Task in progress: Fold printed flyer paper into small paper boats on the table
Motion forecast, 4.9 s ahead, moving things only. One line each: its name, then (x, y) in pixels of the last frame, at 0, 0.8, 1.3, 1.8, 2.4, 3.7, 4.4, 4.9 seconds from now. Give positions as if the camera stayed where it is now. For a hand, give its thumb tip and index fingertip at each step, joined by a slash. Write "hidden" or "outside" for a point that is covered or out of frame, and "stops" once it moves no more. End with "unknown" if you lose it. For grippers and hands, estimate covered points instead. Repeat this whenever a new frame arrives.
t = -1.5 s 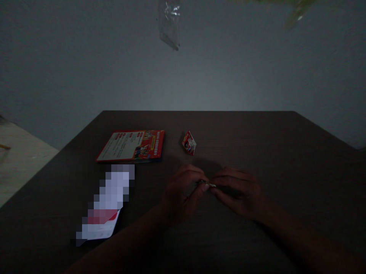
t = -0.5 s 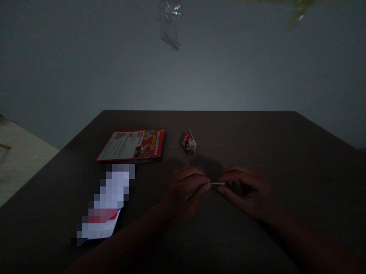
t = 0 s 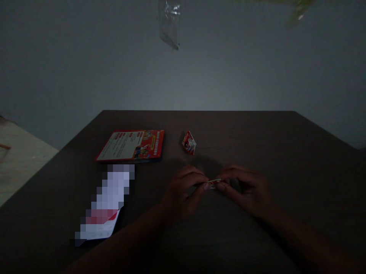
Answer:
folded blue multicolored flyer paper: (213, 183) (210, 182) (209, 189) (207, 192) (215, 192) (213, 190) (216, 191) (214, 188)
left hand: (209, 186)/(212, 185) (212, 189)/(211, 187) (213, 194)/(215, 189) (210, 194)/(214, 194) (213, 194)/(217, 193) (213, 195)/(218, 192) (214, 194)/(218, 193) (212, 193)/(217, 191)
right hand: (219, 186)/(217, 184) (217, 188)/(215, 191) (216, 193)/(214, 197) (220, 194)/(215, 196) (220, 195)/(216, 194) stops

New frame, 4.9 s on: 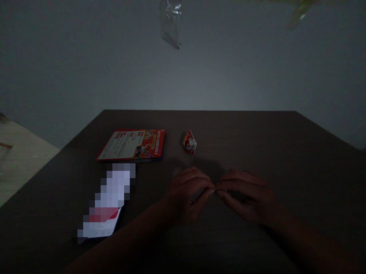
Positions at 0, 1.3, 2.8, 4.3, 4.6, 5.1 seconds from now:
folded blue multicolored flyer paper: (215, 188) (211, 179) (214, 183) (205, 186) (212, 182) (211, 185)
left hand: (212, 193)/(218, 192) (206, 182)/(208, 171) (209, 185)/(209, 167) (202, 174)/(200, 168) (207, 181)/(211, 180) (210, 184)/(211, 182)
right hand: (222, 193)/(217, 192) (221, 192)/(215, 182) (215, 183)/(215, 169) (215, 193)/(207, 186) (216, 186)/(211, 183) (216, 187)/(212, 186)

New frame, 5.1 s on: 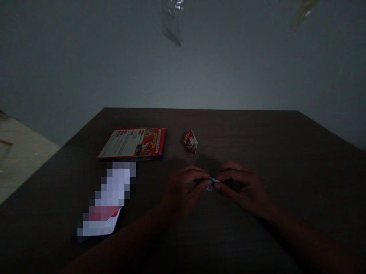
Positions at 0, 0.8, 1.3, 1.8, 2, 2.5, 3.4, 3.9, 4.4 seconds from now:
folded blue multicolored flyer paper: (212, 183) (213, 189) (214, 186) (213, 181) (213, 180) (212, 175) (207, 165) (205, 167) (204, 173)
left hand: (211, 183)/(212, 181) (208, 179)/(210, 178) (203, 174)/(206, 175) (198, 171)/(201, 171) (197, 169)/(199, 170) (192, 166)/(194, 169) (181, 159)/(184, 161) (185, 162)/(185, 165) (185, 169)/(189, 169)
right hand: (217, 186)/(214, 185) (220, 181)/(214, 183) (223, 176)/(219, 176) (226, 174)/(223, 173) (227, 172)/(224, 172) (230, 170)/(226, 170) (233, 165)/(233, 167) (226, 163)/(228, 170) (219, 170)/(222, 175)

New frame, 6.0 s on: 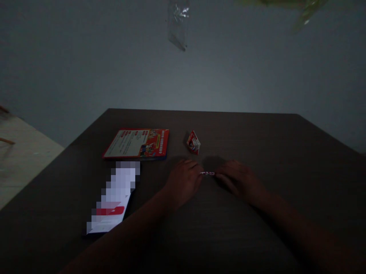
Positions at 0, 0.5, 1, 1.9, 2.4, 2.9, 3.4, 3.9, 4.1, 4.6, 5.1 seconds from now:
folded blue multicolored flyer paper: (208, 174) (216, 181) (218, 185) (222, 183) (222, 182) (221, 181) (221, 179) (221, 180) (222, 183) stops
left hand: (202, 175)/(203, 175) (213, 184)/(215, 184) (217, 186)/(217, 187) (218, 185)/(219, 187) (216, 185)/(217, 184) (214, 182)/(217, 182) (212, 181)/(215, 180) (214, 181)/(216, 179) (220, 189)/(221, 183) (216, 185)/(220, 186) (217, 184)/(221, 186)
right hand: (218, 178)/(214, 176) (218, 185)/(218, 188) (218, 187)/(217, 189) (222, 186)/(220, 187) (223, 184)/(220, 185) (223, 183)/(222, 185) (225, 182)/(223, 184) (225, 182)/(223, 183) (223, 184)/(221, 187) stops

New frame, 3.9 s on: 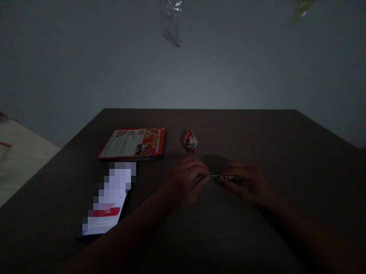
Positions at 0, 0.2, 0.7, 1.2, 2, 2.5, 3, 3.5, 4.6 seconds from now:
left hand: (210, 180)/(212, 177) (216, 187)/(217, 181) (212, 184)/(216, 184) (213, 182)/(217, 184) (210, 181)/(213, 180) (212, 186)/(212, 181) (214, 185)/(210, 185) (214, 180)/(208, 188) (214, 184)/(212, 167)
right hand: (222, 180)/(220, 181) (219, 182)/(218, 185) (220, 185)/(215, 181) (220, 183)/(215, 183) (223, 181)/(218, 178) (219, 182)/(215, 180) (222, 183)/(216, 182) (224, 179)/(218, 183) (221, 181)/(219, 157)

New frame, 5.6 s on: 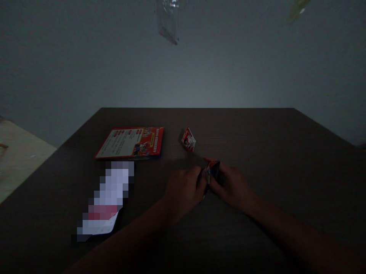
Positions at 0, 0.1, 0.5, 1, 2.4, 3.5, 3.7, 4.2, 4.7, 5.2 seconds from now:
left hand: (205, 176)/(201, 181) (204, 176)/(201, 182) (204, 176)/(201, 180) (210, 180)/(208, 179) (208, 165)/(216, 165) (203, 163)/(211, 159) (203, 163)/(211, 161) (203, 163)/(213, 161) stops
right hand: (209, 178)/(202, 160) (209, 178)/(203, 160) (209, 178)/(203, 160) (209, 177)/(203, 160) (208, 174)/(204, 162) (212, 175)/(207, 172) (213, 174)/(206, 171) (214, 175)/(206, 174) (211, 176)/(205, 173) (214, 176)/(211, 176)

